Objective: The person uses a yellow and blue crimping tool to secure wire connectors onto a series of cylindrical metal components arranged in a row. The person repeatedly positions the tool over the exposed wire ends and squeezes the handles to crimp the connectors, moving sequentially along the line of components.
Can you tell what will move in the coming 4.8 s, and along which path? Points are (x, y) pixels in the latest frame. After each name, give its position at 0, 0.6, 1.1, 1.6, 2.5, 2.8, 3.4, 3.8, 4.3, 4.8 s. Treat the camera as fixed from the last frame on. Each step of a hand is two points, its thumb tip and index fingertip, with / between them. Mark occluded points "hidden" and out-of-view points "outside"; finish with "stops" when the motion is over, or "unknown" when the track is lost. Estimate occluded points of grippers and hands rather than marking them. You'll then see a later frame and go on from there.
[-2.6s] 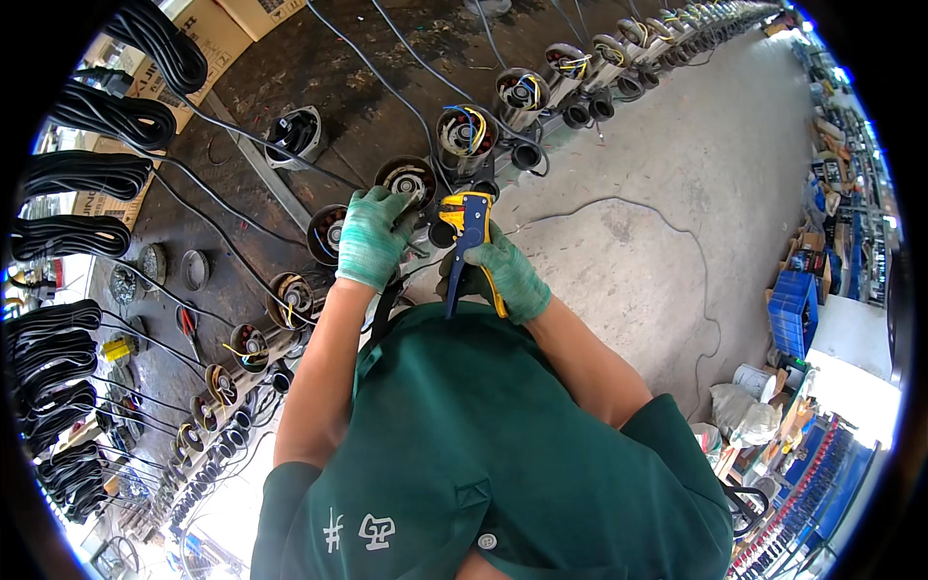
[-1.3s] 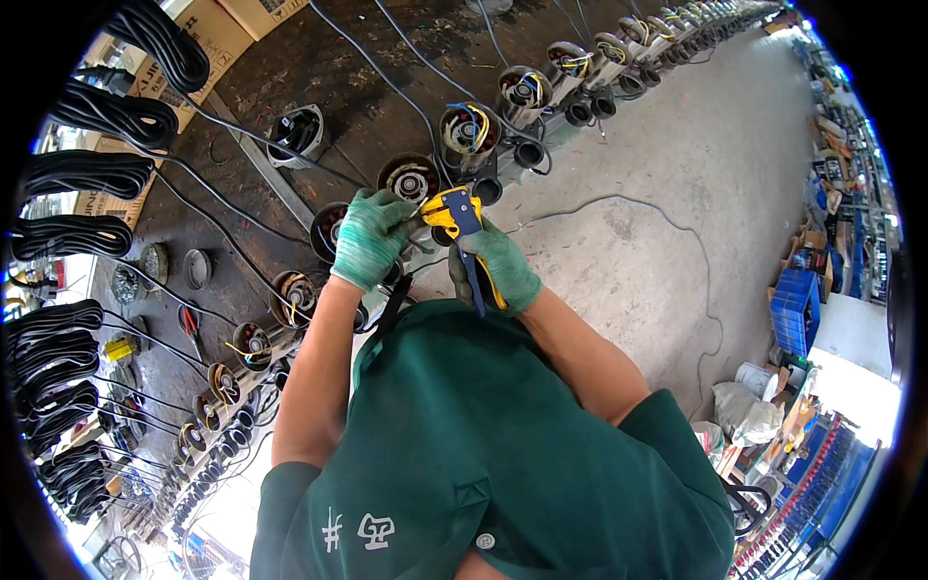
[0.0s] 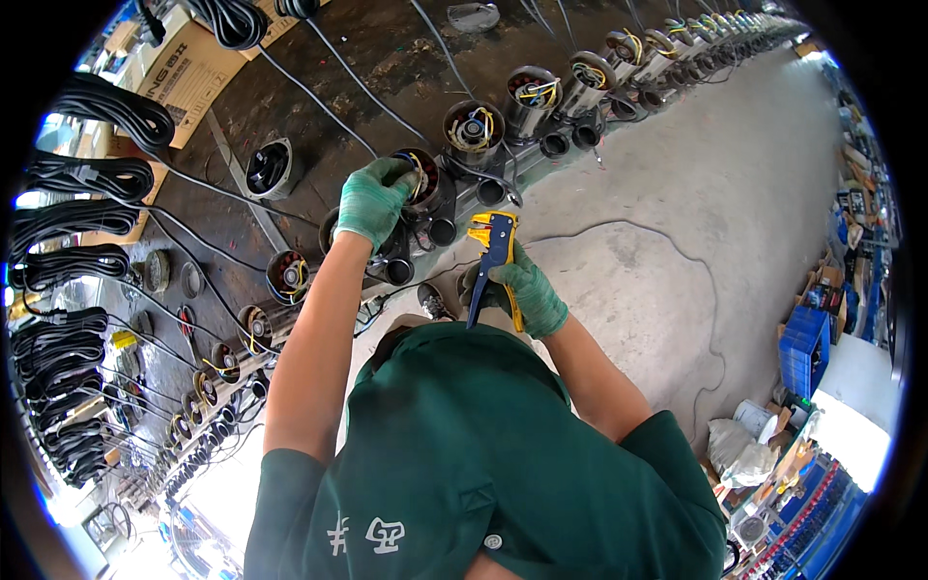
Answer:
yellow and blue crimping tool: (497, 242) (476, 233) (475, 236) (482, 231) (516, 266) (487, 238) (466, 219) (488, 221) (483, 219) (474, 220)
bunch of thin motor lead wires: (413, 174) (433, 216) (431, 221) (432, 222) (425, 184) (419, 197) (422, 208) (434, 212) (432, 206) (434, 218)
left hand: (415, 176)/(407, 167) (417, 220)/(432, 207) (420, 226)/(437, 213) (423, 226)/(437, 213) (432, 193)/(431, 182) (419, 209)/(428, 197) (416, 219)/(424, 205) (421, 222)/(431, 210) (426, 223)/(428, 211) (427, 229)/(431, 216)
right hand: (493, 273)/(482, 238) (469, 264)/(461, 230) (472, 265)/(461, 232) (485, 262)/(471, 241) (505, 296)/(501, 256) (480, 267)/(473, 232) (465, 256)/(447, 214) (491, 252)/(471, 222) (489, 250)/(465, 219) (481, 253)/(458, 220)

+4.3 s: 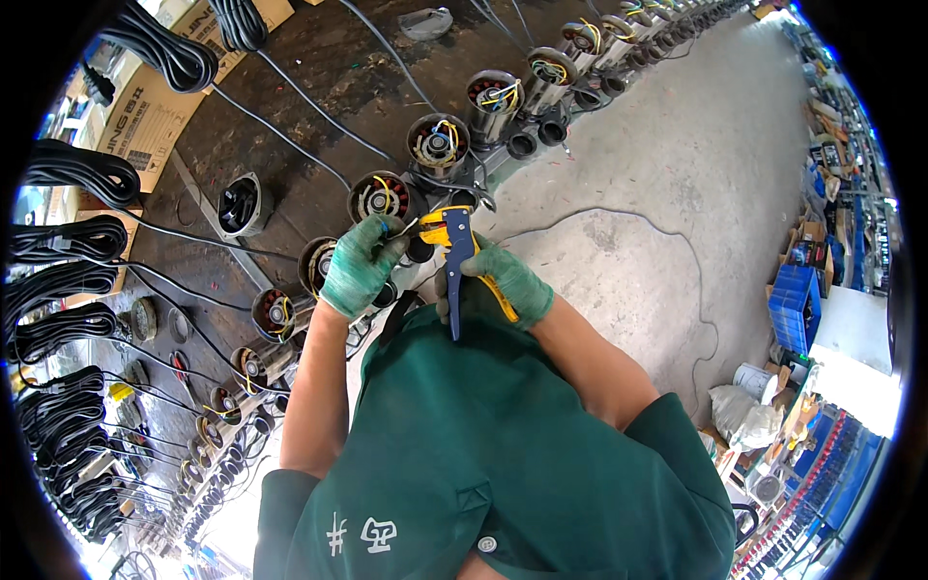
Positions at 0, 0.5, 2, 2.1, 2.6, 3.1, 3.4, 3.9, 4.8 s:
yellow and blue crimping tool: (457, 236) (448, 239) (481, 221) (481, 222) (475, 221) (451, 220) (450, 220) (474, 223) (542, 188)
bunch of thin motor lead wires: (405, 229) (408, 240) (388, 197) (387, 199) (397, 213) (406, 219) (405, 219) (408, 221) hidden
left hand: (401, 246)/(402, 233) (403, 251)/(405, 238) (397, 205)/(385, 194) (397, 205)/(389, 195) (408, 228)/(403, 211) (402, 231)/(405, 216) (405, 231)/(405, 216) (405, 234)/(407, 216) (435, 153)/(432, 141)
right hand: (467, 267)/(439, 238) (459, 272)/(432, 239) (474, 251)/(472, 213) (473, 252)/(471, 213) (469, 254)/(462, 213) (457, 248)/(432, 218) (450, 240)/(434, 217) (477, 236)/(458, 224) (544, 204)/(528, 194)

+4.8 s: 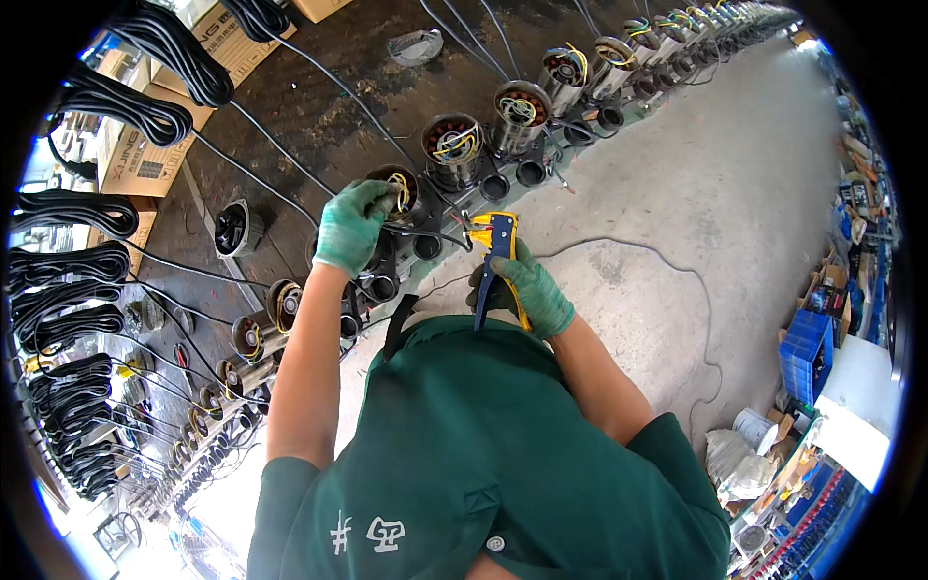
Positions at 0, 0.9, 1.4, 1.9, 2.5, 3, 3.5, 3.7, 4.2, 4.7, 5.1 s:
yellow and blue crimping tool: (499, 241) (462, 235) (448, 237) (445, 236) (481, 231) (477, 232) (468, 229) (453, 229) (443, 226) (473, 223) (495, 229)
bunch of thin motor lead wires: (397, 190) (414, 224) (410, 221) (408, 221) (417, 218) (399, 193) (414, 205) (411, 211) (406, 216) (415, 211) (399, 185)
left hand: (391, 202)/(391, 188) (400, 234)/(408, 216) (403, 233)/(411, 214) (403, 228)/(408, 212) (408, 228)/(410, 212) (412, 205)/(396, 187) (406, 216)/(409, 203) (407, 224)/(409, 212) (403, 225)/(406, 213) (404, 224)/(408, 213) (408, 191)/(396, 171)
right hand: (494, 261)/(487, 244) (462, 263)/(445, 231) (447, 268)/(434, 232) (437, 262)/(427, 236) (474, 252)/(463, 228) (467, 257)/(458, 230) (462, 258)/(451, 231) (452, 257)/(437, 227) (439, 251)/(429, 219) (467, 242)/(445, 238) (488, 248)/(474, 231)

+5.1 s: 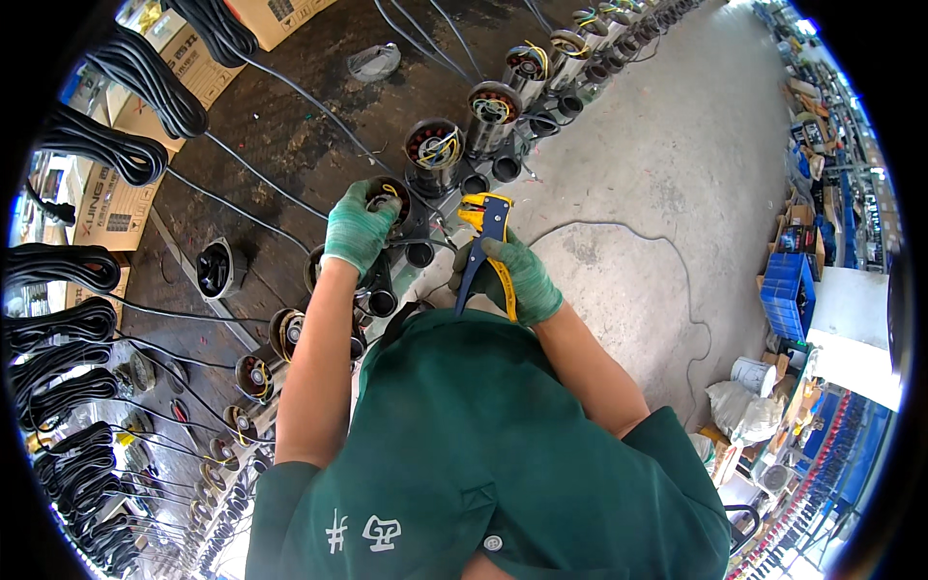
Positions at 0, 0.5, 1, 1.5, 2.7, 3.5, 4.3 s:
yellow and blue crimping tool: (492, 223) (491, 224) (455, 200) (440, 196) (466, 222) (463, 223) (538, 224)
bunch of thin motor lead wires: (387, 196) (403, 202) (416, 227) (414, 232) (426, 217) (420, 217) hidden
left hand: (396, 201)/(379, 184) (397, 200)/(397, 187) (410, 234)/(409, 222) (412, 244)/(414, 228) (413, 228)/(420, 211) (411, 228)/(414, 214) (413, 176)/(409, 149)
right hand: (490, 241)/(469, 229) (483, 250)/(470, 229) (431, 234)/(436, 189) (420, 236)/(419, 176) (472, 238)/(451, 227) (469, 233)/(451, 218) (531, 236)/(525, 217)

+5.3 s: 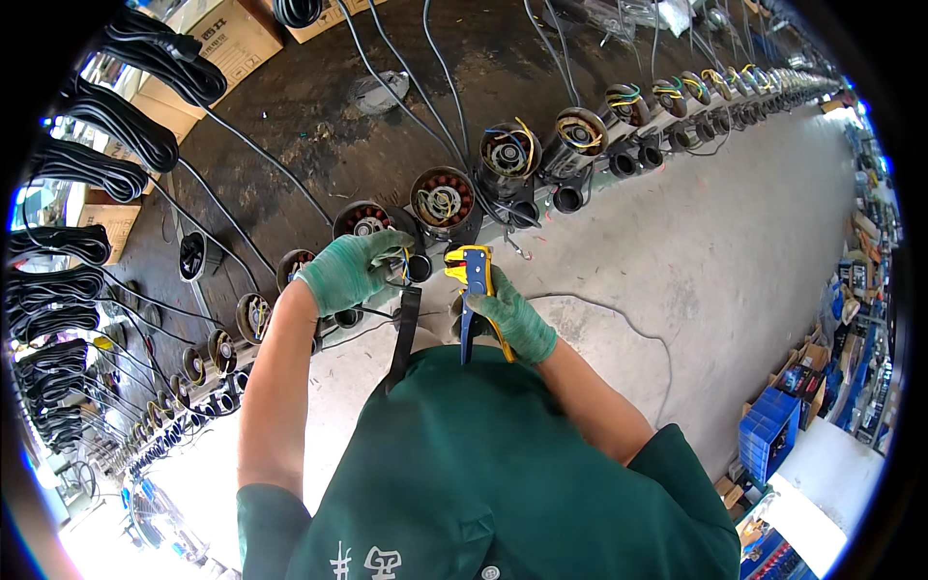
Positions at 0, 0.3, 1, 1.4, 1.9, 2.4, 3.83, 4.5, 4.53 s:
yellow and blue crimping tool: (474, 273) (479, 269) (452, 265) (450, 262) (472, 268) (475, 267) (456, 262) (449, 267) (448, 267)
bunch of thin motor lead wires: (396, 258) (403, 253) (414, 244) (411, 247) (401, 251) (392, 252) (412, 256) stops
left hand: (384, 274)/(409, 245) (404, 256)/(408, 237) (412, 250)/(409, 239) (408, 254)/(408, 241) (402, 252)/(408, 237) (384, 261)/(405, 230) (410, 265)/(413, 252) stops
right hand: (467, 296)/(463, 268) (470, 295)/(469, 265) (447, 287)/(442, 255) (445, 279)/(443, 255) (467, 283)/(460, 261) (467, 285)/(462, 260) (458, 283)/(450, 261) (450, 288)/(438, 268) (450, 288)/(438, 268)

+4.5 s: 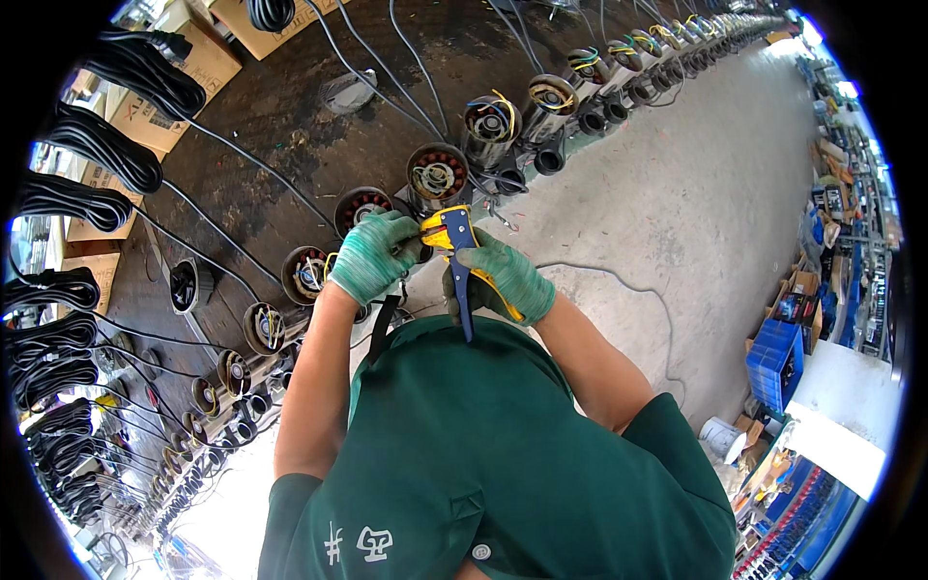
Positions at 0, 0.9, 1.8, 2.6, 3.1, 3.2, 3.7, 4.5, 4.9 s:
yellow and blue crimping tool: (455, 235) (473, 236) (471, 235) (452, 226) (475, 229) (478, 219) (415, 229) (456, 215) (440, 216)
bunch of thin motor lead wires: (416, 235) (421, 233) (419, 225) (411, 227) (419, 226) (420, 229) (408, 220) (390, 206) (379, 199)
left hand: (414, 248)/(416, 234) (414, 243)/(415, 233) (415, 238)/(414, 223) (407, 235)/(410, 222) (409, 238)/(411, 227) (410, 240)/(412, 229) (415, 253)/(424, 235) (386, 217)/(394, 209) (378, 209)/(388, 198)
right hand: (463, 253)/(443, 240) (470, 252)/(456, 242) (467, 260)/(451, 232) (452, 248)/(436, 228) (464, 258)/(454, 231) (458, 254)/(456, 218) (418, 247)/(406, 203) (445, 239)/(443, 199) (412, 240)/(419, 204)

